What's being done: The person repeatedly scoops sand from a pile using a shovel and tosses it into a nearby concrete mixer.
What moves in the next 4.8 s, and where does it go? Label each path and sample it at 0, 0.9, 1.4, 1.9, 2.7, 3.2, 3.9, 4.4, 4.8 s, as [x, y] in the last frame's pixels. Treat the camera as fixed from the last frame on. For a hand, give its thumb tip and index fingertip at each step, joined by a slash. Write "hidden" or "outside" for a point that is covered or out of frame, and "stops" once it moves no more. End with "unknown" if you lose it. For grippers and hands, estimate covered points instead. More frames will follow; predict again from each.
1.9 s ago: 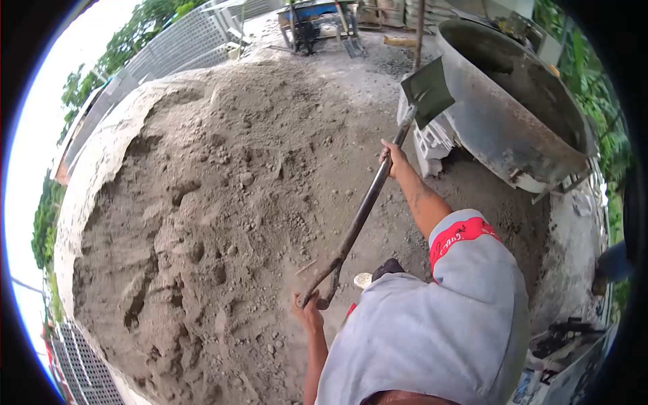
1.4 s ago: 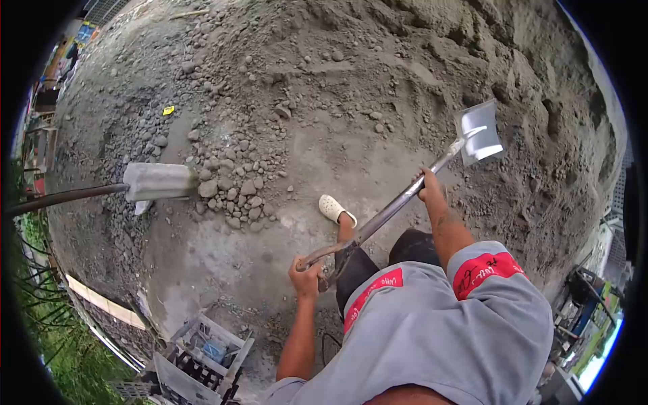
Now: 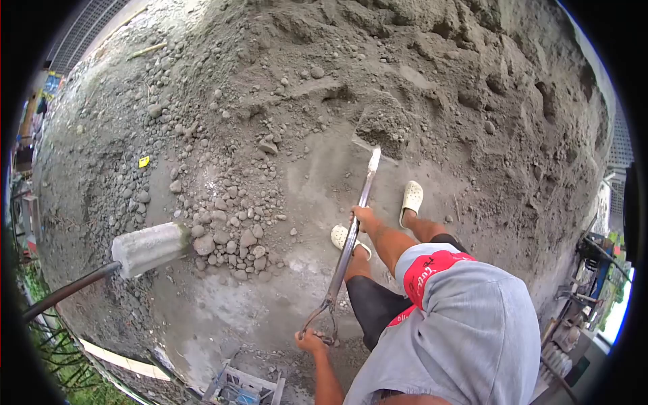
metal shovel with D-handle: [358, 215] [546, 353] [546, 387] [521, 254] [347, 212] [374, 186] [422, 233] [534, 326] outside
left hand: [312, 329]/[306, 330] [533, 308]/[532, 306] [548, 359]/[551, 354] [439, 317]/[434, 319] [315, 297]/[311, 298] [350, 272]/[345, 274] [321, 352]/[314, 348] [474, 339]/[475, 335] [550, 388]/[553, 386]
right hand: [350, 208]/[352, 208] [550, 344]/[548, 345] [549, 382]/[546, 381] [523, 217]/[522, 222] [343, 201]/[344, 204] [369, 174]/[371, 175] [408, 222]/[407, 224] [535, 315]/[532, 317] [542, 404]/[541, 403]

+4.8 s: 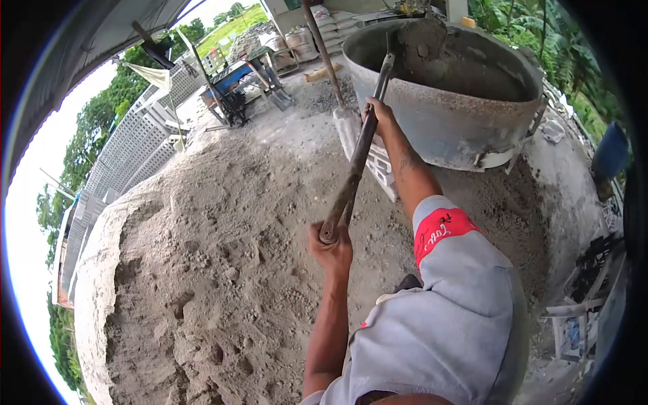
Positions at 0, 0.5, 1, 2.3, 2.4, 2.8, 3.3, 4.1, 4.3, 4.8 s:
metal shovel with D-handle: [368, 132] [355, 190] [280, 385] outside outside outside [327, 399] [376, 154] [366, 169] [280, 375]
left hand: [340, 231]/[332, 237] [329, 326]/[325, 327] outside outside outside outside outside [356, 256]/[348, 261] [335, 305]/[328, 308] outside
right hand: [366, 100]/[367, 108] [351, 149]/[357, 156] [249, 355]/[254, 352] outside outside outside [324, 395]/[326, 394] [376, 117]/[376, 124] [361, 135]/[366, 144] [257, 338]/[262, 337]

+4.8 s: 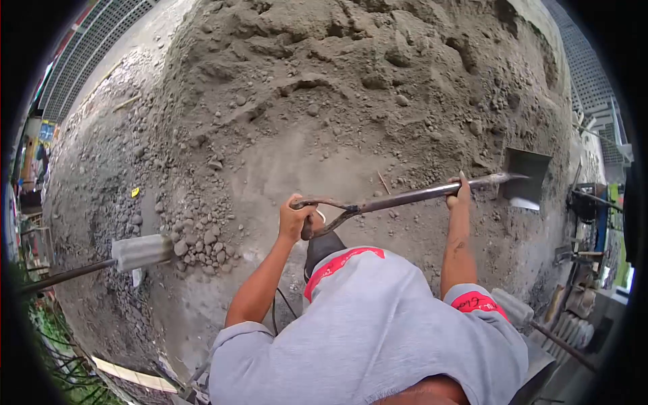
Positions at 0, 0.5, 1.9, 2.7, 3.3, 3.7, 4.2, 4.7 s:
metal shovel with D-handle: [425, 193] [274, 209] [303, 167] [516, 320] [518, 354] [445, 234] [303, 149] [198, 98]
left hand: [316, 211]/[310, 209] [226, 283]/[224, 282] [208, 246]/[203, 243] [454, 257]/[452, 252] [488, 295]/[491, 290] [369, 216]/[368, 199] [204, 223]/[199, 217] [165, 162]/[162, 164]
right hand: [460, 174]/[458, 181] [275, 207]/[276, 209] [297, 171]/[299, 172] [522, 312]/[517, 312] [527, 354]/[523, 354] [460, 221]/[460, 228] [325, 124]/[328, 127] [200, 102]/[205, 104]

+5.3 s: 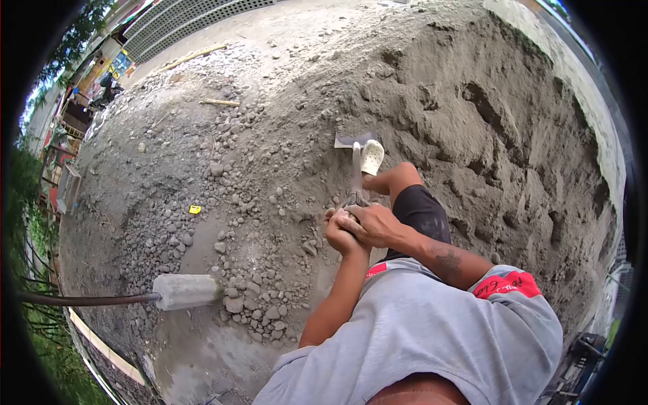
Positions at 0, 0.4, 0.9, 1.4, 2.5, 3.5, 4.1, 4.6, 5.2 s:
metal shovel with D-handle: [357, 180] [335, 167] [364, 185] [315, 158] [362, 243] outside [461, 329] [455, 169] [445, 115]
left hand: [334, 210]/[333, 208] [310, 184]/[312, 182] [355, 234]/[356, 238] [255, 192]/[257, 195] [244, 271]/[239, 266] outside [463, 393]/[459, 384] [425, 219]/[418, 214] [425, 140]/[417, 133]
right hand: [343, 220]/[352, 217] [316, 189]/[324, 192] [369, 249]/[366, 237] [369, 185]/[372, 188] [368, 232]/[368, 235] outside [443, 293]/[443, 296] [432, 177]/[431, 182] [444, 115]/[438, 117]

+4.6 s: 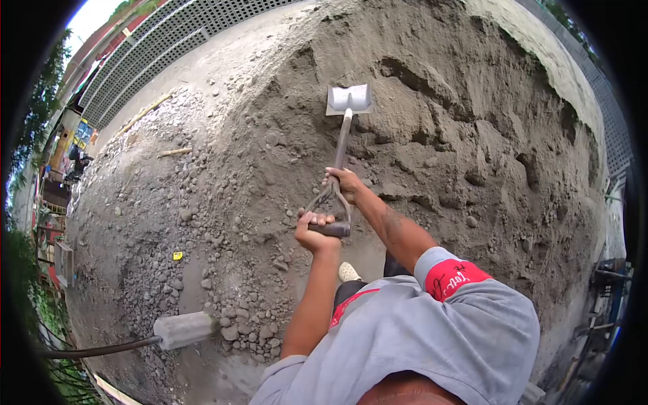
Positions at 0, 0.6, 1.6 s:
metal shovel with D-handle: [341, 154] [321, 106] [370, 141]
left hand: [310, 214]/[304, 211] [308, 137]/[301, 134] [367, 190]/[369, 193]
right hand: [328, 169]/[331, 173] [318, 107]/[317, 110] [463, 309]/[465, 306]

